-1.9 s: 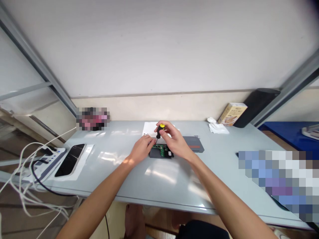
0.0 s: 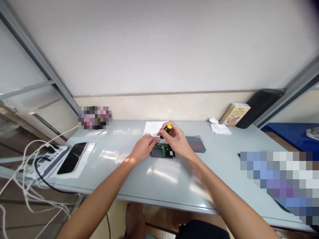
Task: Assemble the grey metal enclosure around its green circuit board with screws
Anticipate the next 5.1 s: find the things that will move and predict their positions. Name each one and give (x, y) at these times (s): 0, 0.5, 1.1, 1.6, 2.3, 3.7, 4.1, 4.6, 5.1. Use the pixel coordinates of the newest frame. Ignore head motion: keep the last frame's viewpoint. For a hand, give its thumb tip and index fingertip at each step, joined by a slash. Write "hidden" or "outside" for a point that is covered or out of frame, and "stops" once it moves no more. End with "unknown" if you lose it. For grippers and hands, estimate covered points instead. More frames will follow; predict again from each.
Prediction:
black and yellow screwdriver: (165, 131) (165, 132) (168, 130) (159, 126) (161, 129) (165, 132) stops
right hand: (160, 130)/(163, 130) (160, 130)/(162, 130) (166, 125)/(167, 128) (154, 122)/(157, 125) (160, 121)/(160, 126) (168, 115)/(168, 122) (166, 117)/(165, 121) (165, 117)/(169, 123) (168, 115)/(165, 121)

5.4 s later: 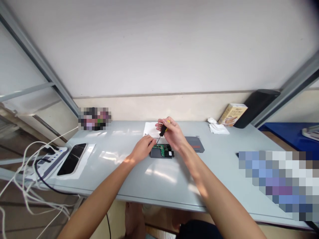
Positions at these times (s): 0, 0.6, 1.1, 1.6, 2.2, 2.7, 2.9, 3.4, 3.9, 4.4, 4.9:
right hand: (163, 121)/(166, 123) (163, 119)/(167, 121) (163, 119)/(167, 122) (163, 118)/(167, 123) (165, 117)/(165, 122) (163, 119)/(168, 124) (167, 116)/(167, 123) (162, 121)/(167, 123) (166, 117)/(164, 119) (167, 116)/(166, 121) (163, 121)/(167, 123)

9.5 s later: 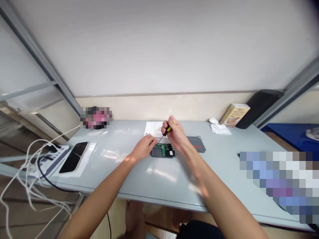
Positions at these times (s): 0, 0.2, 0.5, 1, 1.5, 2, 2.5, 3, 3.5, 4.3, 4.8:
black and yellow screwdriver: (167, 131) (166, 127) (165, 129) (163, 129) (167, 129) (165, 130) (166, 132) (167, 132) (166, 129) (181, 115) (197, 145)
left hand: (158, 139)/(156, 146) (158, 139)/(156, 146) (157, 139)/(156, 146) (157, 139)/(156, 146) (157, 140)/(156, 146) (158, 139)/(156, 147) (158, 139)/(156, 146) (158, 140)/(156, 146) (157, 140)/(156, 146) (157, 139)/(157, 146) (156, 159)/(161, 142)
right hand: (169, 116)/(168, 124) (170, 114)/(165, 119) (162, 120)/(166, 122) (166, 119)/(166, 122) (172, 113)/(169, 121) (167, 119)/(169, 123) (167, 117)/(172, 125) (170, 115)/(171, 123) (169, 117)/(169, 122) (183, 112)/(182, 112) (194, 152)/(187, 138)

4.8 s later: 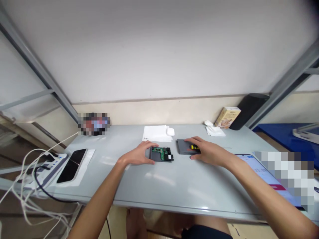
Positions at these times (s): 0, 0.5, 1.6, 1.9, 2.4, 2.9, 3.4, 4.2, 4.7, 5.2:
black and yellow screwdriver: (195, 148) (183, 149) (177, 155) (177, 156) (177, 156) (177, 156) (177, 158) (185, 127) (167, 135) (166, 136)
grey vented metal enclosure cover: (187, 147) (171, 151) (165, 152) (165, 152) (165, 152) (165, 152) (165, 153) (163, 151) (162, 147) (162, 147)
left hand: (155, 163)/(159, 147) (157, 163)/(159, 145) (162, 164)/(160, 144) (162, 163)/(161, 144) (162, 162)/(161, 144) (163, 163)/(161, 144) (163, 162)/(162, 145) (158, 149)/(158, 152) (144, 136)/(147, 141) (145, 139)/(147, 139)
right hand: (192, 155)/(185, 142) (176, 155)/(171, 147) (170, 161)/(164, 149) (171, 161)/(165, 148) (171, 161)/(165, 148) (171, 160)/(165, 148) (170, 160)/(165, 148) (196, 116)/(185, 123) (168, 132)/(165, 134) (167, 133)/(163, 135)

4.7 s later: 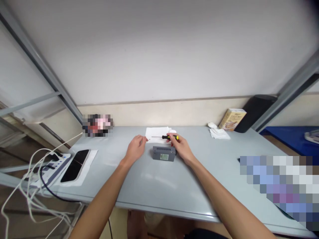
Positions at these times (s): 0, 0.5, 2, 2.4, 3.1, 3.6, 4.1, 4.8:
left hand: (146, 137)/(149, 143) (147, 141)/(150, 141) (149, 140)/(151, 141) stops

